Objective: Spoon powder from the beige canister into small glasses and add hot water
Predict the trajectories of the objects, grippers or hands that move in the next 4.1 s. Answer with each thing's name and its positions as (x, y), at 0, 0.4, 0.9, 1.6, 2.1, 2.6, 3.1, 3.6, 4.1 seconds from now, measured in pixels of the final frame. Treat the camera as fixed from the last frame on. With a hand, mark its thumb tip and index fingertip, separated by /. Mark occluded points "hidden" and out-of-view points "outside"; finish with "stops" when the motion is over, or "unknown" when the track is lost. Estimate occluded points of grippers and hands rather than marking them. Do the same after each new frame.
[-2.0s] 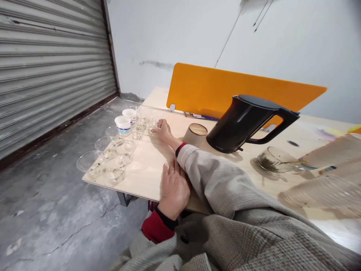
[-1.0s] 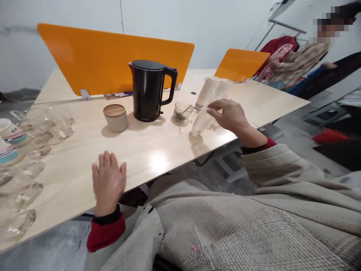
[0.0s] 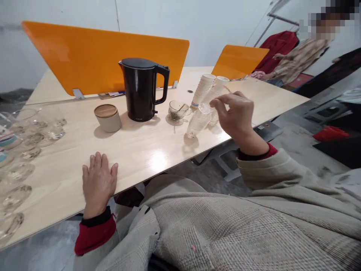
clear plastic cup: (219, 96) (131, 134) (115, 142) (111, 143) stops
beige canister: (109, 121) (109, 121) (109, 121) (108, 123) (115, 113) (126, 162) (122, 163) (127, 161) (123, 161)
round wooden lid: (105, 111) (105, 111) (105, 111) (105, 113) (112, 101) (123, 152) (120, 158) (136, 136) (157, 143)
left hand: (114, 164)/(105, 154) (112, 165)/(105, 155) (113, 166)/(106, 156) (113, 166)/(107, 157) (115, 165)/(107, 157) (118, 172)/(107, 155) (133, 172)/(115, 149) (134, 173)/(113, 153) (132, 171)/(111, 153)
right hand: (213, 100)/(209, 109) (129, 136)/(133, 141) (112, 146)/(116, 149) (98, 116)/(105, 104) (103, 106)/(112, 97) (116, 166)/(117, 140) (110, 170)/(115, 144) (130, 142)/(134, 124) (153, 141)/(159, 126)

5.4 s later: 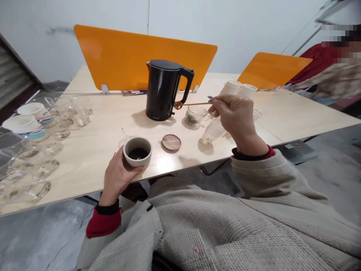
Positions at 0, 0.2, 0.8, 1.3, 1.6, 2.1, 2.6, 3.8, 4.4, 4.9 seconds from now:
round wooden lid: (171, 142) (171, 142) (171, 142) (171, 142) (171, 142) (171, 142) (171, 142) (171, 142) (164, 139) (135, 154)
long golden spoon: (193, 104) (169, 120) (150, 150) (149, 132) (150, 125) (141, 125) (186, 100) (196, 115) stops
right hand: (213, 101)/(207, 105) (194, 113)/(188, 118) (158, 141)/(157, 150) (164, 120)/(163, 127) (165, 113)/(165, 120) (154, 121)/(149, 124) (207, 96)/(200, 101) (191, 115)/(195, 107) (158, 148)/(158, 129) (128, 169)/(128, 142)

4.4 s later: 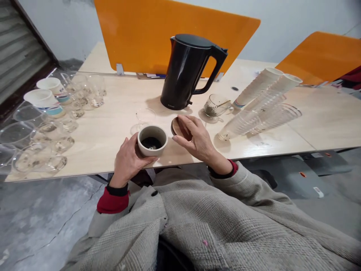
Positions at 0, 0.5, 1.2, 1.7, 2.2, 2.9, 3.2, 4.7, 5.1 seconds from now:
beige canister: (152, 142) (147, 146) (174, 107) (145, 100) stops
round wooden lid: (180, 128) (148, 140) (181, 95) (144, 90) stops
black electric kettle: (184, 72) (184, 72) (184, 72) (184, 72) (184, 72) (184, 72) (184, 72) hidden (193, 122)
left hand: (156, 155)/(142, 132) (157, 156)/(144, 133) (157, 158)/(145, 132) (156, 156)/(144, 133) (156, 155)/(145, 133) (144, 134)/(137, 117) (142, 138)/(135, 120) (166, 142)/(155, 124) (180, 140)/(173, 124)
right hand: (172, 137)/(174, 117) (140, 154)/(140, 127) (168, 108)/(174, 79) (139, 100)/(141, 83) (137, 101)/(137, 87) (152, 111)/(145, 118) (155, 111)/(149, 118) unknown

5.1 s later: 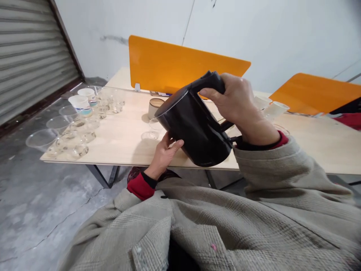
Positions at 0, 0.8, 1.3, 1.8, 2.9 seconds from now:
black electric kettle: (195, 126) (193, 125) (191, 124) (191, 123) (189, 120)
left hand: (184, 139)/(179, 129) (183, 135)/(185, 132) (183, 134)/(185, 133) (182, 133)/(185, 132) (181, 132)/(184, 130)
right hand: (201, 91)/(209, 94) (179, 87)/(192, 90) (175, 88)/(192, 86) (171, 89)/(188, 87) (166, 87)/(184, 83)

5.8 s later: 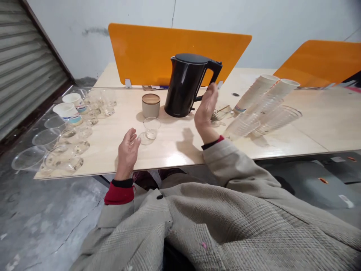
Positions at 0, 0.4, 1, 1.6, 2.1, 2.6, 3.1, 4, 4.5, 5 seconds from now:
long golden spoon: (222, 109) (222, 109) (222, 109) (222, 109) (222, 109) (222, 109) (222, 109) (222, 109) (227, 105) (232, 101)
left hand: (141, 138)/(135, 129) (152, 137)/(145, 126) (152, 142)/(146, 131) (147, 139)/(142, 129) stops
right hand: (209, 90)/(204, 83) (153, 137)/(154, 122) (161, 134)/(161, 123) (163, 138)/(164, 127) unknown

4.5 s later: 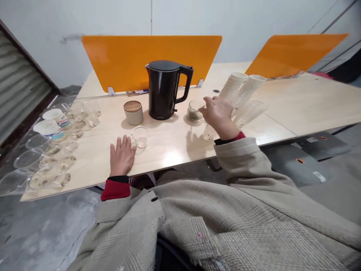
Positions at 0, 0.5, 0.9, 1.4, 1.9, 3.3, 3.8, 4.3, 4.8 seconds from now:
long golden spoon: (203, 106) (207, 102) (210, 99) (168, 110) (145, 134) (203, 99) (195, 112) (200, 110) (200, 110)

